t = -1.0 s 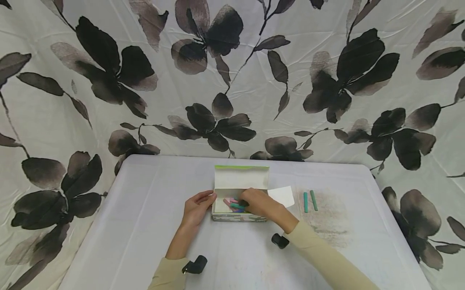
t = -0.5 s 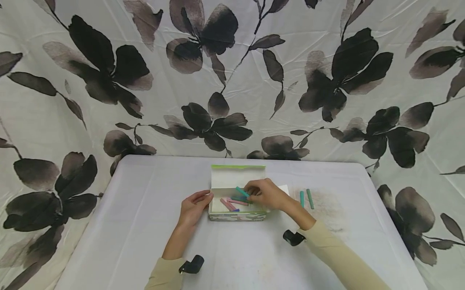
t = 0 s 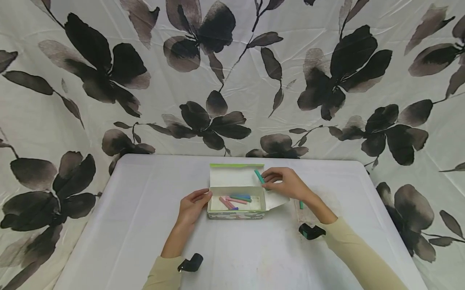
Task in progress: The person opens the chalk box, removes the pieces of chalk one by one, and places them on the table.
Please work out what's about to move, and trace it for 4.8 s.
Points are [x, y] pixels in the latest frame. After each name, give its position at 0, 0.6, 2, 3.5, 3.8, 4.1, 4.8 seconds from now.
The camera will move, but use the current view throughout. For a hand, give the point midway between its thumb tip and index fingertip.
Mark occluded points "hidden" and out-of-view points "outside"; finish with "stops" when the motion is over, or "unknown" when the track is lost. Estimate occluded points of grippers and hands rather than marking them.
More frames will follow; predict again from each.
teal chalk stick: [260, 178] [287, 170] [315, 198] hidden [315, 198] stops
right hand: [255, 182] [281, 174] [308, 199] [269, 175] [252, 181] [240, 188] [223, 203]

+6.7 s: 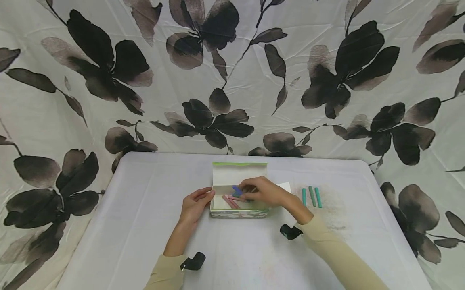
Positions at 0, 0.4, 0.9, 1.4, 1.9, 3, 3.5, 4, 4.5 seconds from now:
dark blue chalk stick: [238, 191] [257, 184] [279, 174] [300, 175] [318, 187] [322, 194] [321, 205] stops
right hand: [233, 194] [249, 186] [271, 174] [293, 174] [310, 185] [314, 185] [305, 178] [286, 174] [258, 180]

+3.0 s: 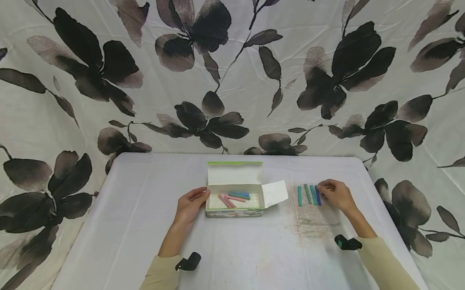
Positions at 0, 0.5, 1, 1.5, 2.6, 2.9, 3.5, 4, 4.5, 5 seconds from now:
dark blue chalk stick: [318, 195] [317, 207] stops
pink chalk stick: [229, 202] [229, 202] [229, 202] [229, 202] [229, 202] [229, 202] [227, 205] [233, 198] [250, 185] [272, 180]
right hand: [310, 185] [301, 179] [282, 176] [254, 184] [226, 211] [226, 213] [223, 213] [225, 203] [242, 192] [264, 184]

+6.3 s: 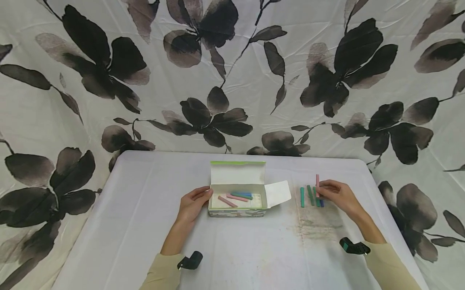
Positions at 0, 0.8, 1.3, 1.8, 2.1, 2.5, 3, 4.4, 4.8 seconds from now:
pink chalk stick: [318, 185] [325, 197] stops
right hand: [309, 186] [319, 198] [318, 188] [309, 177] [300, 174] [283, 173] [258, 180] [231, 207] [229, 205]

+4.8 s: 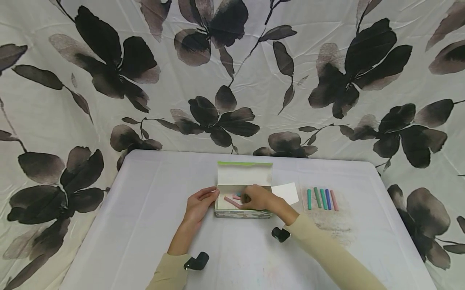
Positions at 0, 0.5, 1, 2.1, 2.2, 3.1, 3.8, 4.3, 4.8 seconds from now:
pink chalk stick: [234, 203] [233, 204] [238, 200] [271, 184] [274, 185] [310, 198] [310, 215] [306, 218] [304, 223]
right hand: [235, 206] [228, 203] [234, 201] [265, 187] [269, 188] [304, 200] [304, 216] [299, 220] [299, 211]

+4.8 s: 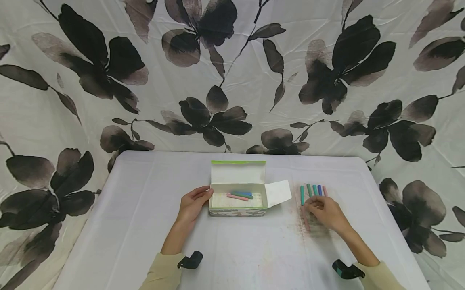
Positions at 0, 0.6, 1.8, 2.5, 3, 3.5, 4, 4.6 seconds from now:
pink chalk stick: [237, 197] [237, 197] [237, 197] [237, 198] [236, 199] [235, 198] [246, 189] [269, 180]
right hand: [297, 204] [289, 186] [241, 191] [234, 199] [229, 200] [229, 199] [240, 191] [262, 183]

